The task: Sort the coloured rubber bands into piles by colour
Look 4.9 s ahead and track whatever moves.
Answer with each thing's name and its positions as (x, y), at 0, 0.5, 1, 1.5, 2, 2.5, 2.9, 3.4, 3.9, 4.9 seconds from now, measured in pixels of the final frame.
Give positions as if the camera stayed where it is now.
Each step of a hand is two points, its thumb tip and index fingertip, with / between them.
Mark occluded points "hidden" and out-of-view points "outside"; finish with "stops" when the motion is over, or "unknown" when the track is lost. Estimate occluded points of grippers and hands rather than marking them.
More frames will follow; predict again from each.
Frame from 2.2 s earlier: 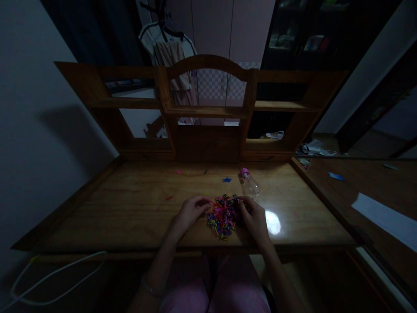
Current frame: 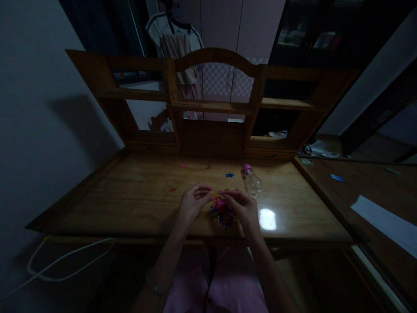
yellow rubber band: (214, 197) (207, 187) (206, 190) (206, 190) (206, 190) (206, 190) hidden hidden hidden hidden
pink rubber band: (225, 197) (225, 193) (223, 184) (187, 164) (184, 165) (184, 165) hidden hidden hidden hidden
left hand: (214, 194)/(210, 191) (207, 187)/(213, 185) (195, 192)/(199, 189) (197, 209)/(205, 200) (198, 206)/(205, 199) (210, 203)/(218, 198) (213, 202)/(224, 195) (217, 200)/(221, 199) (216, 201)/(218, 194) (218, 200)/(222, 201)
right hand: (227, 195)/(226, 193) (231, 195)/(229, 194) (228, 183)/(226, 181) (190, 164)/(187, 162) (205, 148)/(202, 149) (257, 205)/(251, 204) (258, 204)/(252, 203) (256, 204)/(250, 203) stops

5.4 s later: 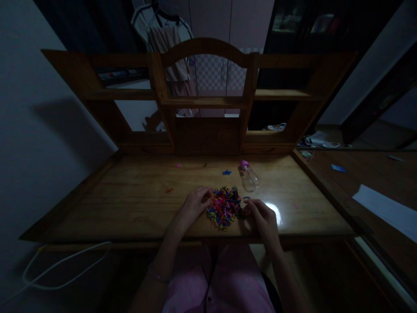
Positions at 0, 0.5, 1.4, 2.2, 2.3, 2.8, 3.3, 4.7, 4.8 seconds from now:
yellow rubber band: (212, 195) (203, 193) hidden hidden hidden hidden hidden hidden hidden
left hand: (211, 200)/(213, 199) (199, 195)/(199, 193) (212, 192)/(213, 190) (181, 165)/(182, 163) (180, 165)/(180, 162) (176, 167)/(178, 165) (214, 190)/(221, 187) (215, 198)/(217, 192) (215, 196)/(216, 191)

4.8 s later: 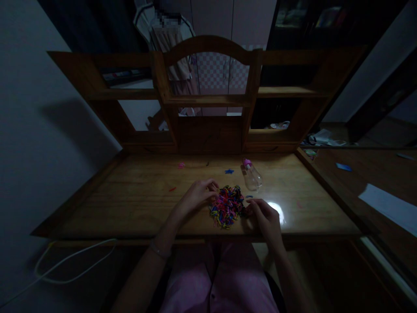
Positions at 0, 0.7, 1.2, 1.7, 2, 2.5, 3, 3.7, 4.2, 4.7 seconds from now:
yellow rubber band: hidden hidden (228, 187) (228, 187) (229, 188) (232, 191) (233, 194) (223, 192) (202, 185) (203, 188)
red rubber band: hidden hidden hidden hidden hidden hidden hidden (239, 195) (249, 194) (249, 193)
left hand: (218, 194)/(219, 190) (227, 191)/(226, 191) (227, 191)/(227, 192) (229, 188)/(228, 191) (229, 189)/(227, 189) (235, 194)/(233, 192) (234, 197)/(236, 197) (222, 191)/(222, 190) (201, 185)/(203, 185) (199, 184)/(202, 180)
right hand: (254, 203)/(248, 202) (253, 203)/(248, 203) (253, 203)/(248, 203) (253, 203)/(247, 203) (254, 202)/(248, 203) (238, 195)/(235, 194) (239, 196)/(237, 198) (241, 196)/(240, 197) (251, 196)/(250, 195) (252, 196)/(250, 196)

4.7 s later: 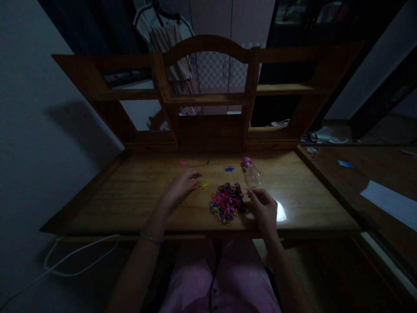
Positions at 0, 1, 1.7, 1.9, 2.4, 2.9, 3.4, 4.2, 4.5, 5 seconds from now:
red rubber band: (248, 190) (247, 190) (233, 196) (231, 201) (174, 186) (174, 186) (174, 186) hidden hidden hidden
left hand: (200, 182)/(203, 177) (183, 167)/(183, 167) (229, 203)/(228, 195) (231, 203)/(230, 200) (178, 186)/(178, 185) (209, 196)/(211, 194) (212, 197)/(215, 198) (215, 199)/(219, 197) (221, 197)/(227, 194) (226, 197)/(229, 196)
right hand: (251, 192)/(250, 192) (250, 192)/(249, 193) (239, 197)/(237, 197) (234, 202)/(232, 204) (250, 196)/(245, 200) (254, 197)/(249, 199) (252, 199)/(247, 202) stops

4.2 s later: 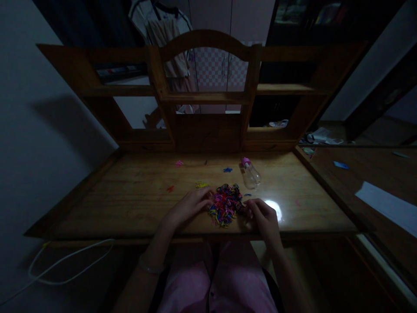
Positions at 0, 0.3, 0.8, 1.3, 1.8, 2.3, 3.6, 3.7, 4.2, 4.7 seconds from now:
small bunch of red rubber bands: hidden hidden hidden hidden hidden hidden (204, 190) (186, 186) (169, 188) (170, 187)
left hand: (213, 201)/(218, 199) (220, 199)/(226, 196) (225, 199)/(228, 198) (228, 198)/(229, 200) (221, 190)/(221, 191) (223, 198)/(227, 200) (203, 188)/(202, 186) (188, 183)/(186, 182) (173, 184)/(172, 182) (166, 181)/(166, 180)

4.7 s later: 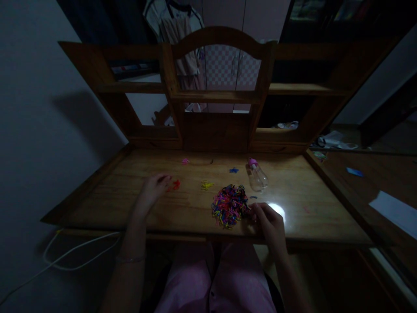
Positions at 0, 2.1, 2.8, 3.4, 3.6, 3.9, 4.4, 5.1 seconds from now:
blue rubber band: (253, 197) (252, 190) (236, 173) (233, 171) stops
black rubber band: hidden hidden hidden (224, 190) (224, 189) (238, 186) (256, 197) hidden
left hand: (172, 179)/(172, 178) (209, 204)/(212, 205) (209, 204)/(213, 207) stops
right hand: (256, 206)/(252, 210) (251, 189)/(250, 188) (240, 176)/(237, 176) (228, 194)/(225, 192) (227, 189)/(227, 190) (241, 186)/(243, 187) (260, 199)/(259, 198) (246, 192)/(247, 188)

